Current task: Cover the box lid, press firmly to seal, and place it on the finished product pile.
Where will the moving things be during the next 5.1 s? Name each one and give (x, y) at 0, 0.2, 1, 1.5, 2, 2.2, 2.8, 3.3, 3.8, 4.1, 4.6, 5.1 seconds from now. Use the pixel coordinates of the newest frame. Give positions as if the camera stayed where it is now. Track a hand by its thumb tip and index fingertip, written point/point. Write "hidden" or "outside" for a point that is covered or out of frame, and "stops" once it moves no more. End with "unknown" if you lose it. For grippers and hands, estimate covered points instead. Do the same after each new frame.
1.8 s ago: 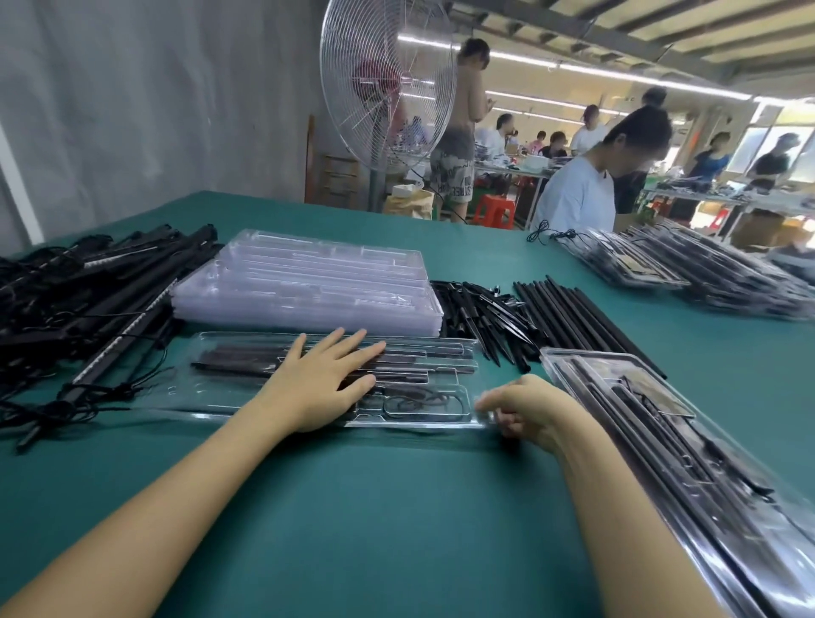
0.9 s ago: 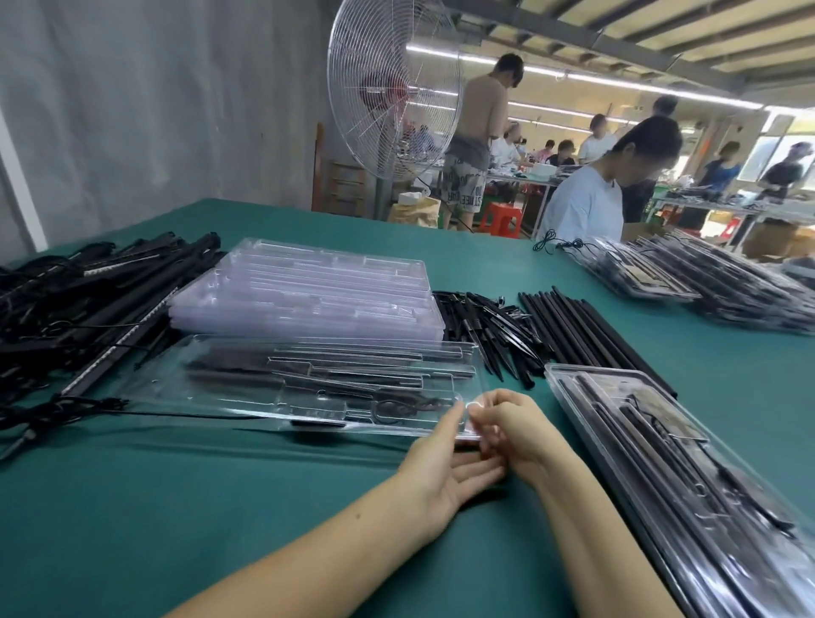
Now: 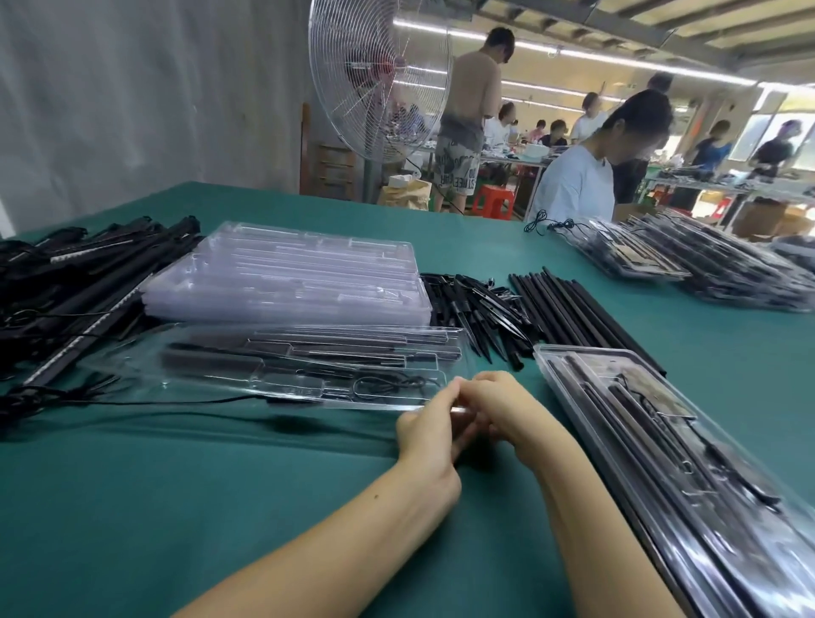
left hand: (464, 382)/(464, 397) (456, 378)/(467, 399) (448, 375)/(457, 395) (451, 374)/(465, 397) (454, 375)/(469, 398) (456, 375)/(459, 400) (458, 391)/(452, 399) stops
right hand: (452, 386)/(464, 401) (444, 378)/(462, 422) (435, 381)/(446, 421) (439, 384)/(451, 409) (440, 384)/(467, 403) (441, 385)/(471, 406) (448, 389)/(456, 397) (439, 403)/(443, 402) (442, 373)/(453, 395) (440, 391)/(456, 405) (438, 386)/(461, 404) (450, 401)/(452, 404)

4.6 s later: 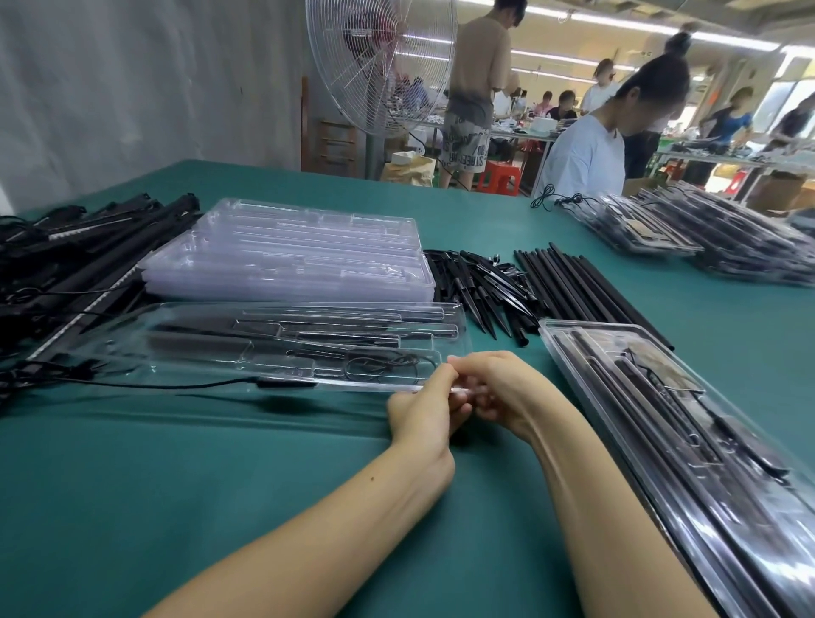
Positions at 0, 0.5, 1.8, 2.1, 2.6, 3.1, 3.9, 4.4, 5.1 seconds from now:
clear plastic box holding black rods and a wired light strip: (283, 345) (283, 344) (335, 348) (329, 350) (349, 355) (345, 328) (356, 334) (362, 335) (362, 339)
left hand: (459, 369)/(458, 382) (461, 369)/(464, 383) (344, 363)/(336, 362) (352, 356)/(351, 359) (359, 362)/(351, 359) (358, 332)/(355, 346) (376, 345)/(376, 344) (377, 351)/(379, 349) (371, 353)/(365, 355)
right hand: (441, 361)/(464, 379) (453, 376)/(455, 379) (494, 345)/(494, 338) (392, 360)/(402, 357) (368, 354)/(377, 365) (350, 351)/(331, 381) (358, 346)/(364, 346) (362, 354)/(373, 352) (357, 358)/(372, 360)

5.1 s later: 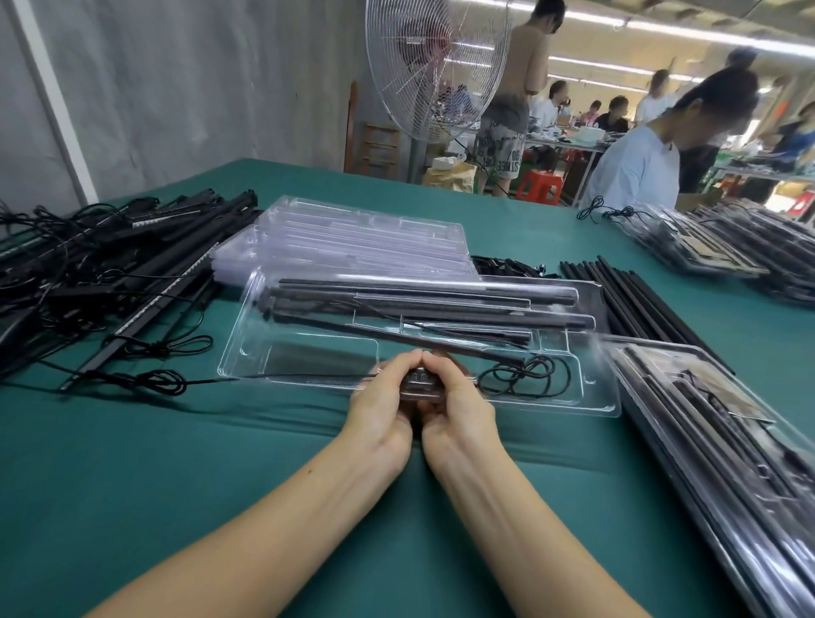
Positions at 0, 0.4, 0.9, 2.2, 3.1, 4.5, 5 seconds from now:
left hand: (425, 353)/(420, 355) (419, 350)/(417, 348) (429, 351)/(433, 351) (381, 336)/(348, 317) (392, 337)/(366, 329) (405, 395)/(413, 381) (363, 361)/(390, 359)
right hand: (412, 356)/(427, 360) (409, 354)/(426, 355) (418, 354)/(434, 357) (433, 355)/(459, 351) (439, 356)/(467, 356) (443, 380)/(425, 373) (449, 391)/(452, 407)

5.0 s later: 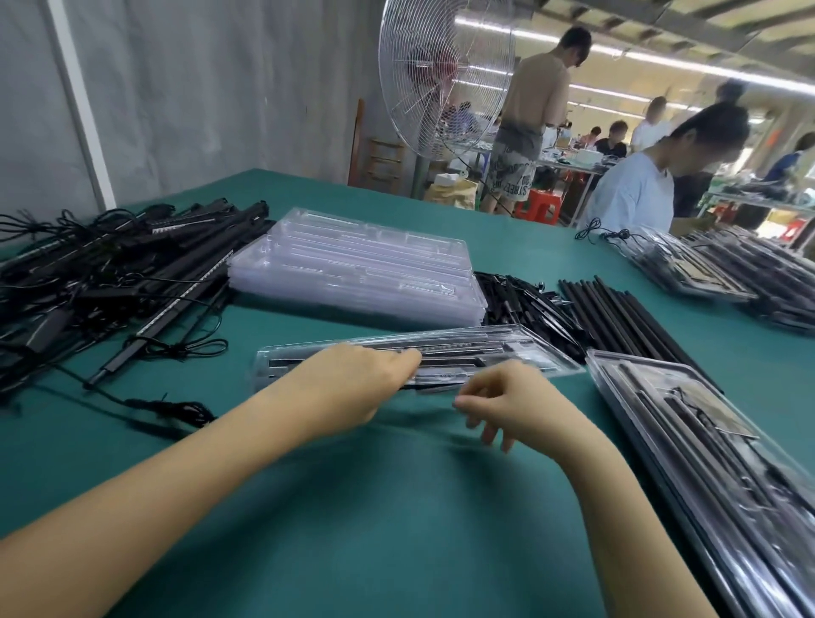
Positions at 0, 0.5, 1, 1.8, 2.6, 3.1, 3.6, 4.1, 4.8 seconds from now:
clear plastic box holding black rods and a wired light strip: (418, 359) (415, 357) (417, 361) (422, 378) (426, 380) (427, 380) (429, 380) (416, 405) (408, 407)
left hand: (374, 369)/(399, 368) (360, 353)/(394, 340) (364, 342)/(395, 337) (333, 378)/(374, 368) (350, 359)/(386, 354) (333, 366)/(373, 361) (345, 356)/(384, 353) (362, 416)/(374, 414) (361, 388)/(375, 395)
right hand: (454, 400)/(457, 416) (428, 385)/(419, 375) (426, 369)/(416, 374) (406, 377)/(387, 405) (398, 406)/(386, 405) (392, 415)/(384, 408) (391, 411)/(386, 402) (389, 389)/(399, 420) (410, 398)/(401, 393)

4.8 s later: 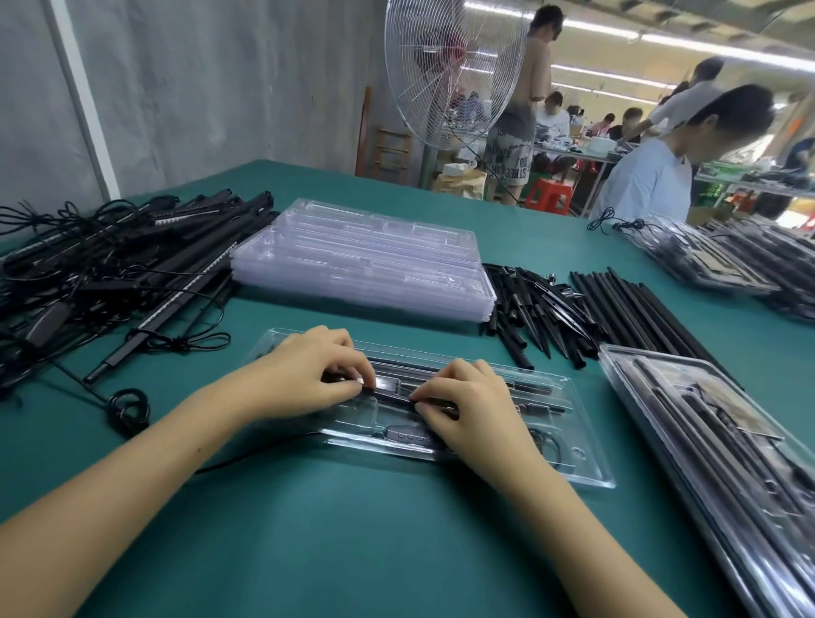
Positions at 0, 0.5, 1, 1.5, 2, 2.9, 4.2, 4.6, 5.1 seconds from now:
left hand: (365, 383)/(380, 390) (351, 373)/(382, 395) (206, 396)/(208, 407) (246, 379)/(254, 378) (346, 405)/(375, 370) (375, 417)/(355, 339) (358, 429)/(377, 344) (356, 424)/(377, 350) unknown
right hand: (416, 394)/(406, 388) (378, 418)/(398, 391) (379, 438)/(395, 387) (398, 383)/(428, 413) (401, 381)/(427, 407) (402, 369)/(423, 399) (390, 383)/(421, 406) (391, 384)/(423, 408) (389, 396)/(417, 417)

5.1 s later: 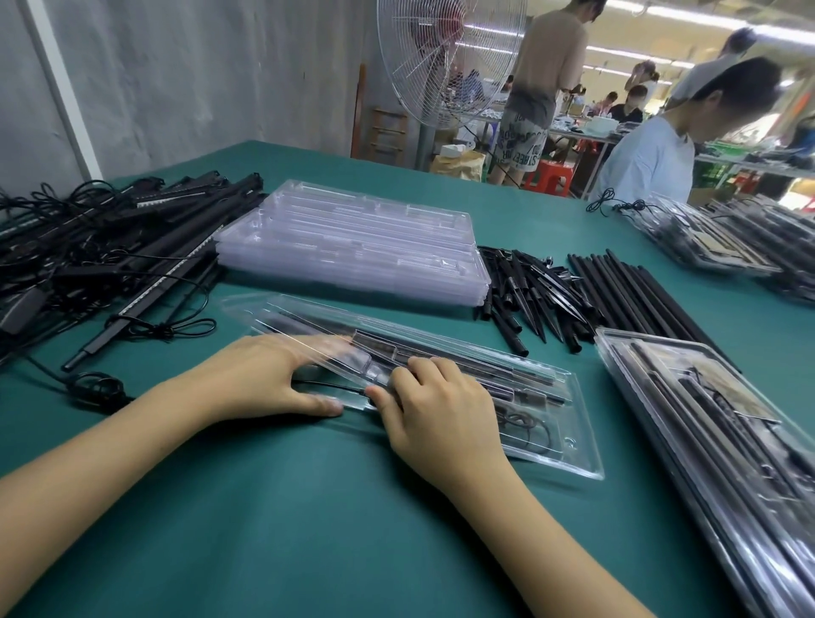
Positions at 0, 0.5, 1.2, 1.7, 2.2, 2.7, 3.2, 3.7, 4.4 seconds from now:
right hand: (377, 382)/(407, 402) (392, 372)/(387, 357) (384, 385)/(388, 347) (506, 336)/(486, 341) (409, 387)/(391, 380) (390, 389)/(411, 402) (387, 391)/(394, 389) (405, 389)/(400, 377) (392, 422)/(391, 374)

